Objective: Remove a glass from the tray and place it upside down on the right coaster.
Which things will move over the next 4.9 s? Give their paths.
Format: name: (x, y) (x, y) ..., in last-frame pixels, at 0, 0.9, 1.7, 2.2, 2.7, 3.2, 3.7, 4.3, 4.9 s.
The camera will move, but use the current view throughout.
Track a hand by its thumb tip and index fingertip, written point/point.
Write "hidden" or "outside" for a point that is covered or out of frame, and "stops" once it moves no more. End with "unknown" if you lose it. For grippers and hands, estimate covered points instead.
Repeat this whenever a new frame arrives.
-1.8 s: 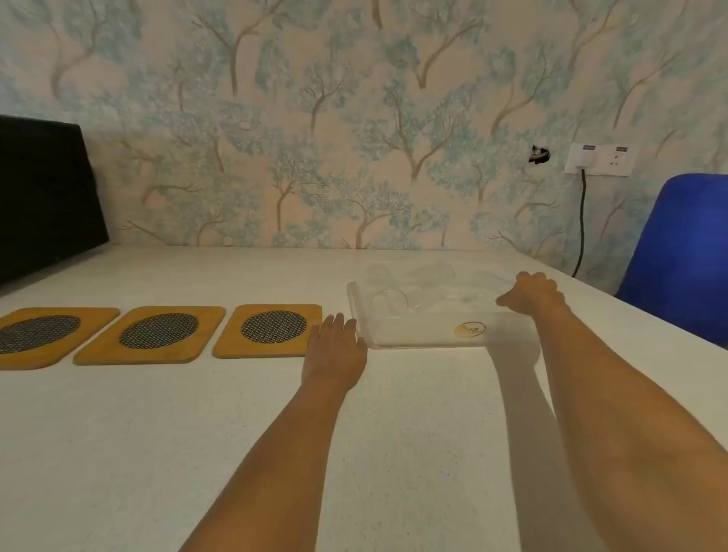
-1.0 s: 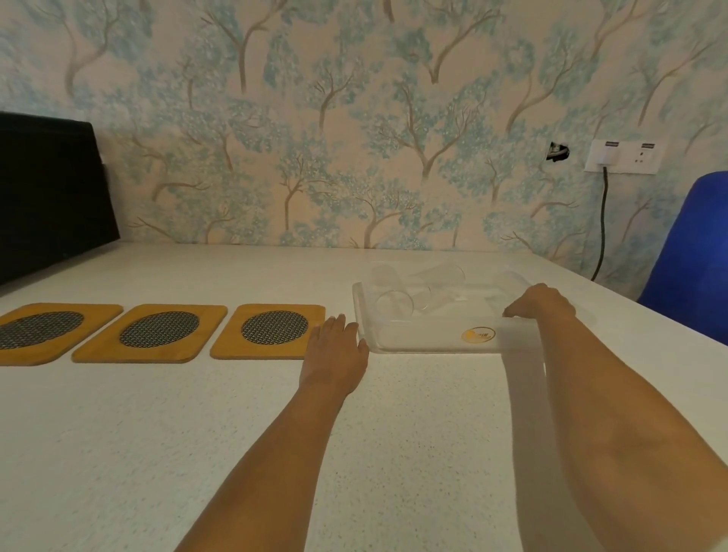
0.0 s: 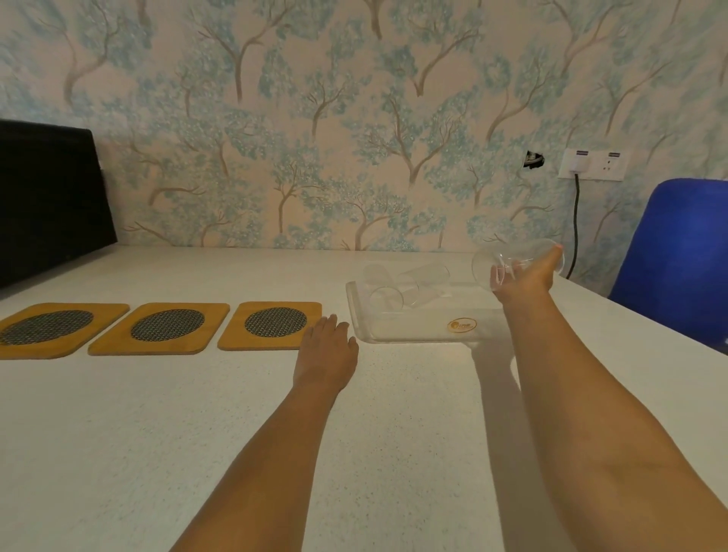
clear drinking glass: (518, 264) (360, 285) (290, 280) (278, 290) stops
left hand: (350, 334)/(342, 317) (264, 378)/(264, 352) (242, 380)/(244, 357) (247, 380)/(247, 357) (249, 379)/(246, 357) (249, 379)/(246, 356) (249, 380)/(245, 356) (242, 380)/(243, 358) (309, 374)/(307, 353)
right hand: (551, 242)/(520, 257) (329, 265)/(357, 274) (261, 245)/(318, 224) (248, 266)/(296, 240) (247, 267)/(293, 243) (246, 268)/(296, 237) (250, 274)/(296, 243) (286, 276)/(328, 247) (407, 278)/(428, 267)

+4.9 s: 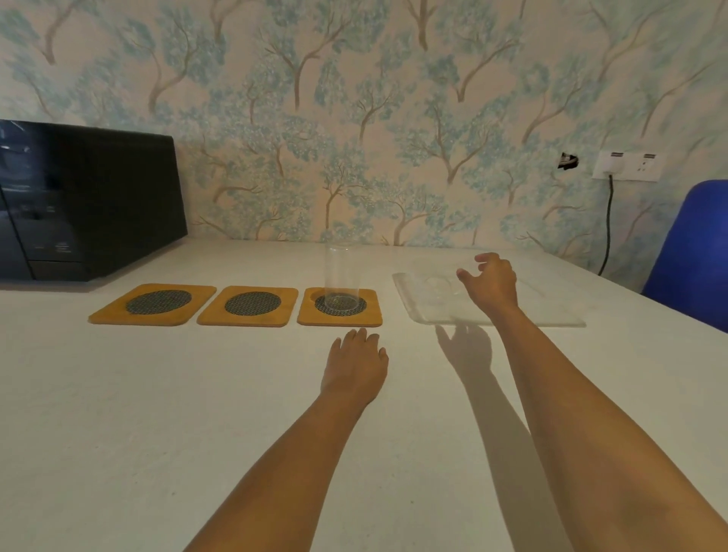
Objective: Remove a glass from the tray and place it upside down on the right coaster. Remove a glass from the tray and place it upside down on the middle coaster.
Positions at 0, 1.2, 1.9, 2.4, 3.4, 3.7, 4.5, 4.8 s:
clear drinking glass: (460, 281) (454, 275) (490, 248) (489, 257) (388, 287) (365, 283) (314, 254) (288, 247)
left hand: (381, 345)/(374, 329) (431, 324)/(416, 311) (430, 326)/(417, 314) (427, 342)/(415, 325) (361, 334)/(337, 282) (366, 328)/(328, 272) (339, 267)/(293, 245) (312, 263)/(268, 244)
right hand: (461, 268)/(478, 259) (462, 283)/(442, 258) (500, 213)/(512, 221) (515, 237)/(491, 252) (363, 281)/(389, 274) (347, 274)/(368, 272) (399, 290)/(405, 281) (390, 321)/(393, 314)

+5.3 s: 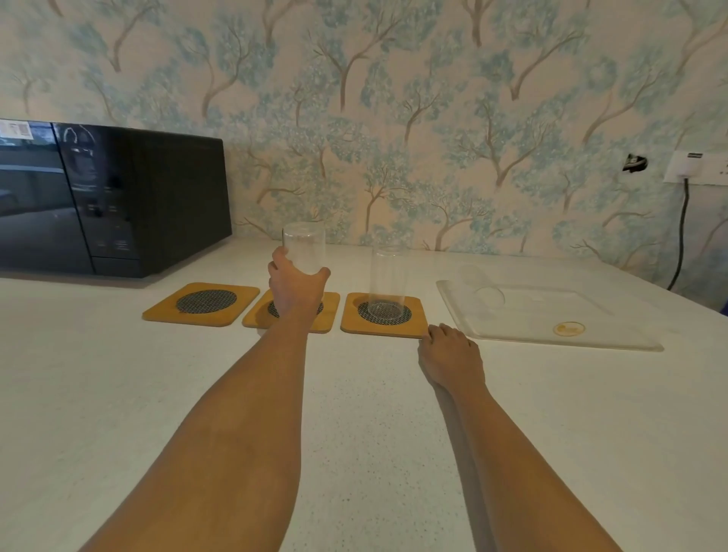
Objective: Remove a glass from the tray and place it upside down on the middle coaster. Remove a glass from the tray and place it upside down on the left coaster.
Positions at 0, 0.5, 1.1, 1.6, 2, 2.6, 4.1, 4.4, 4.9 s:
clear drinking glass: (304, 262) (302, 266) (299, 273) (295, 278) stops
clear drinking glass: (482, 288) (482, 288) (482, 288) (482, 288) (482, 288) (482, 288) (483, 288) (485, 289) (513, 254)
left hand: (326, 267)/(284, 249) (321, 272)/(280, 252) (317, 276)/(276, 257) (320, 286)/(269, 265) (315, 295)/(274, 273) (346, 300)/(309, 271) (455, 329)/(444, 314) stops
right hand: (432, 330)/(434, 336) (429, 330)/(431, 335) (428, 333)/(429, 333) (428, 333)/(429, 333) (428, 333)/(429, 333) (447, 328)/(448, 318) (465, 281)/(484, 291) (467, 286)/(492, 286) (492, 251)/(525, 234)

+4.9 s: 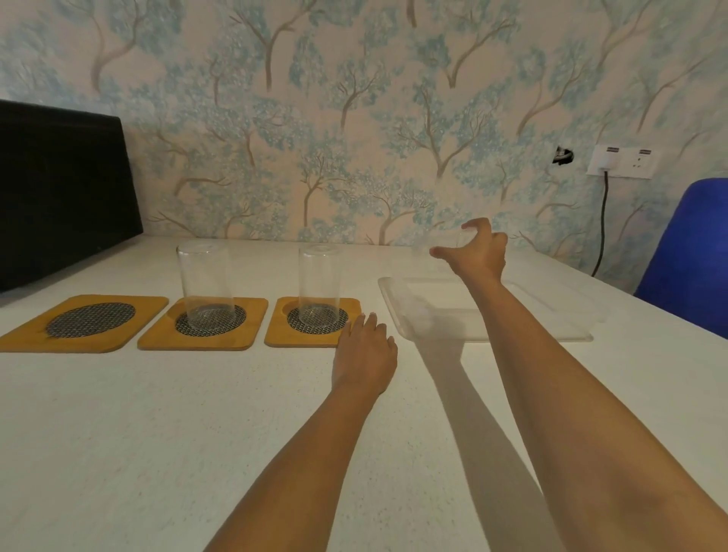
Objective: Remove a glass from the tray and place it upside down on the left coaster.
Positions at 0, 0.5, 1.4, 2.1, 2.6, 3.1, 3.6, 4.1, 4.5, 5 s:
clear drinking glass: (452, 249) (461, 265) (304, 266) (165, 257) (146, 258) (101, 250) (70, 267) (90, 278) (83, 282) (81, 284)
left hand: (388, 333)/(380, 320) (359, 358)/(348, 338) (217, 385)/(215, 363) (151, 377)/(149, 358) (118, 358)/(89, 329) (91, 354)/(61, 331) (73, 352)/(52, 346) (76, 354)/(43, 349) stops
right hand: (430, 247)/(463, 228) (493, 227)/(465, 256) (283, 215)/(293, 250) (123, 250)/(197, 197) (81, 204)/(165, 193) (54, 210)/(134, 222) (9, 261)/(73, 219) (38, 265)/(107, 234) (29, 267)/(101, 237) (33, 285)/(101, 239)

